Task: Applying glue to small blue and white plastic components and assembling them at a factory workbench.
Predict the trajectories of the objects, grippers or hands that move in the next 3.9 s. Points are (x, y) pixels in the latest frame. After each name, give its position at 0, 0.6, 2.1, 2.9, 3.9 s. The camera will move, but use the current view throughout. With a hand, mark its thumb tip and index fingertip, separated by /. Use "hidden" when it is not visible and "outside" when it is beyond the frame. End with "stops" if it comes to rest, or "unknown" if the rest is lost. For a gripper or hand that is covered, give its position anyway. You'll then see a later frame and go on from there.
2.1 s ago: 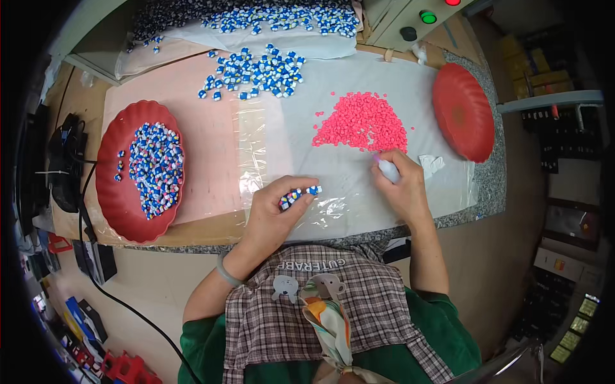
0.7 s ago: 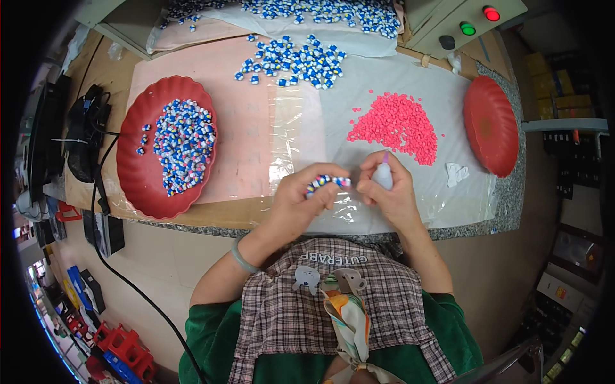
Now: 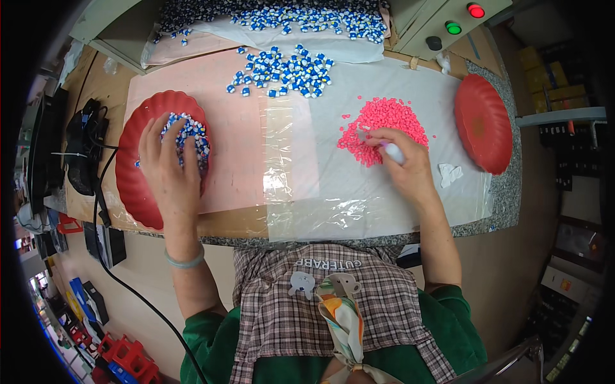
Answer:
small translucent glue bottle with purple nozzle: (393, 153) (407, 174) (392, 195) (417, 173) (401, 176)
left hand: (186, 138)/(181, 121) (306, 93)/(313, 84) (335, 200)/(333, 184) (329, 198)/(328, 184) (327, 201)/(327, 187)
right hand: (383, 149)/(376, 133) (391, 170)/(388, 156) (390, 196)/(401, 164) (413, 173)/(419, 157) (390, 178)/(393, 168)

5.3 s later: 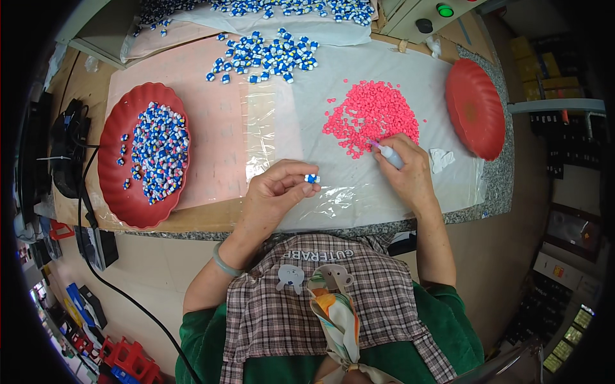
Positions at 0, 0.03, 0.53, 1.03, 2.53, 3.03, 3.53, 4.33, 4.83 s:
small translucent glue bottle with purple nozzle: (390, 156) (390, 155) (382, 156) (382, 158) (359, 172) (370, 167) (371, 169) (372, 172) (384, 168)
blue and white plastic component: hidden hidden (314, 180) (314, 179) (325, 186) hidden hidden hidden hidden
right hand: (380, 155)/(383, 145) (380, 154)/(383, 145) (376, 155)/(379, 146) (376, 159)/(379, 150) (333, 183)/(341, 164) (346, 172)/(350, 159) (349, 171)/(352, 167) (350, 175)/(355, 171) (372, 170)/(378, 153)

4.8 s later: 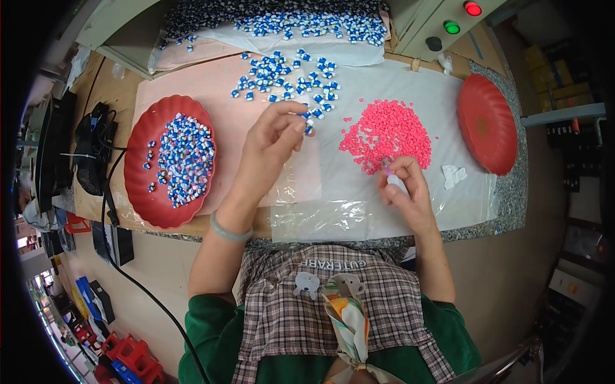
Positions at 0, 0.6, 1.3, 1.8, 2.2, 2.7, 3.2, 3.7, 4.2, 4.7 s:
small translucent glue bottle with purple nozzle: (396, 183) (415, 177) (394, 198) (388, 200) (416, 171) (389, 179) (390, 183) (383, 188) (392, 190) (369, 199)
blue and white plastic component: hidden (314, 190) (312, 196) (313, 196) (305, 194) (298, 195) (297, 194) (293, 194) (290, 194) (313, 205)
blue and white plastic component: hidden (337, 184) (337, 191) (338, 191) (328, 188) (321, 189) (319, 188) (302, 178) (311, 185) (336, 198)
left hand: (304, 126)/(309, 119) (330, 190)/(335, 176) (332, 199)/(335, 186) (331, 200)/(336, 186) (323, 196)/(327, 184) (317, 194)/(320, 183) (312, 195)/(315, 184) (298, 183)/(301, 172) (305, 189)/(309, 178) (329, 203)/(334, 191)
right hand: (384, 186)/(390, 170) (409, 176)/(416, 157) (381, 204)/(403, 165) (373, 205)/(395, 166) (402, 178)/(413, 157) (380, 177)/(383, 168) (382, 180)/(384, 172) (383, 189)/(379, 177) (379, 193)/(382, 187) (347, 205)/(355, 195)

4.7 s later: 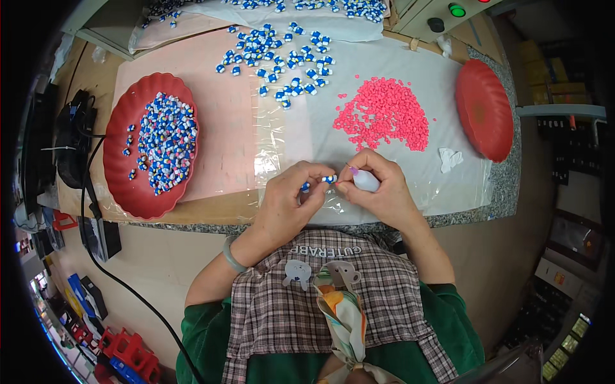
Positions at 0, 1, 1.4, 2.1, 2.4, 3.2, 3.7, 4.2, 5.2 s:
small translucent glue bottle with purple nozzle: (365, 180) (371, 173) (373, 175) (415, 161) (404, 171) (394, 184) (388, 184) (403, 156) (364, 166)
blue and white plastic component: (305, 187) (277, 152) hidden hidden hidden hidden hidden hidden hidden
blue and white plastic component: hidden hidden hidden (321, 165) (330, 175) (333, 175) (333, 175) (318, 171) (294, 162)
left hand: (322, 185)/(328, 172) (279, 130)/(287, 125) (292, 108)/(277, 101) (321, 171)/(323, 158) (324, 178)/(333, 165) (329, 185)/(334, 168) (328, 184)/(334, 169) (314, 180)/(319, 166) (290, 170)/(293, 154)
right hand: (341, 187)/(350, 177) (347, 175)/(356, 164) (351, 177)/(358, 168) (406, 162)/(404, 148) (388, 176)/(394, 153) (389, 185)/(407, 144) (374, 187)/(396, 150) (387, 162)/(398, 143) (363, 168)/(363, 156)

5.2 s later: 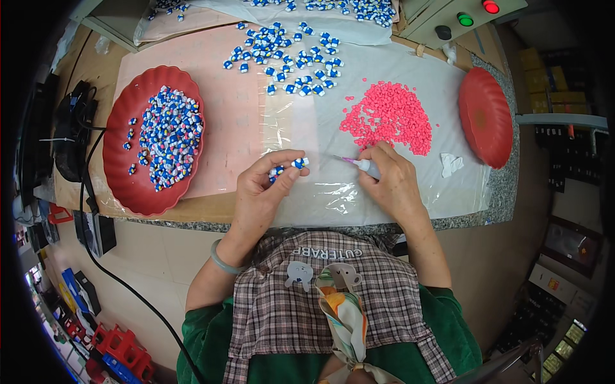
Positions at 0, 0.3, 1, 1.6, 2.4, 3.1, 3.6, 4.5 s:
small translucent glue bottle with purple nozzle: (368, 168) (367, 169) (367, 182) (360, 180) (373, 175) (386, 166) (407, 162) (409, 182)
blue and white plastic component: (301, 162) (286, 157) (332, 179) (332, 181) hidden hidden hidden hidden
blue and white plastic component: hidden hidden hidden hidden hidden (322, 153) (332, 164) (339, 174)
left hand: (297, 170)/(299, 154) (282, 165)/(286, 150) (326, 183)/(333, 169) (330, 185)/(337, 171) (271, 92)/(261, 84) (314, 156)/(330, 146) (321, 161)/(334, 148) (334, 182)/(338, 167)
right hand: (367, 170)/(367, 158) (366, 171)/(366, 159) (345, 188)/(351, 179) (339, 183)/(348, 171) (349, 178)/(356, 173) (385, 167)/(384, 153) (403, 163)/(404, 146) (408, 185)/(419, 147)

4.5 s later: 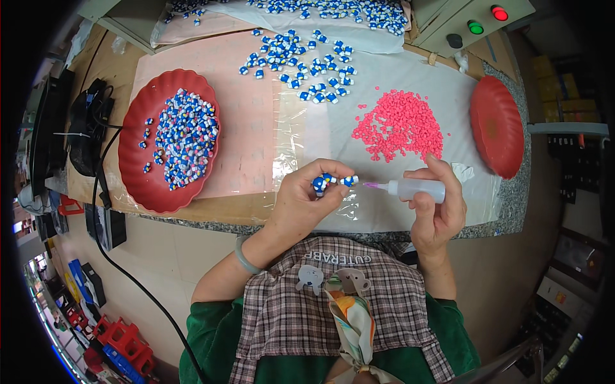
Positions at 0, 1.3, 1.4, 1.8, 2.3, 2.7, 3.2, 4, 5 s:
small translucent glue bottle with purple nozzle: (417, 190) (425, 168) (421, 167) (389, 168) (387, 162) (389, 166) (378, 170) (380, 182) (367, 183)
blue and white plastic component: (350, 180) (338, 177) (338, 177) (334, 179) (316, 170) (300, 164) (296, 162) (338, 182) (339, 187)
left hand: (344, 189)/(348, 174) (335, 186)/(337, 173) (334, 185)/(336, 172) (331, 186)/(332, 174) (314, 180)/(314, 166) (299, 171)/(299, 157) (296, 171)/(294, 156) (332, 189)/(336, 176) (336, 192)/(344, 180)
right hand: (416, 193)/(429, 156) (410, 172)/(422, 153) (405, 173)/(417, 155) (384, 168)/(379, 155) (383, 164)/(383, 154) (383, 169)/(378, 155) (384, 175)/(376, 162) (357, 189)/(364, 181) (347, 189)/(354, 170)

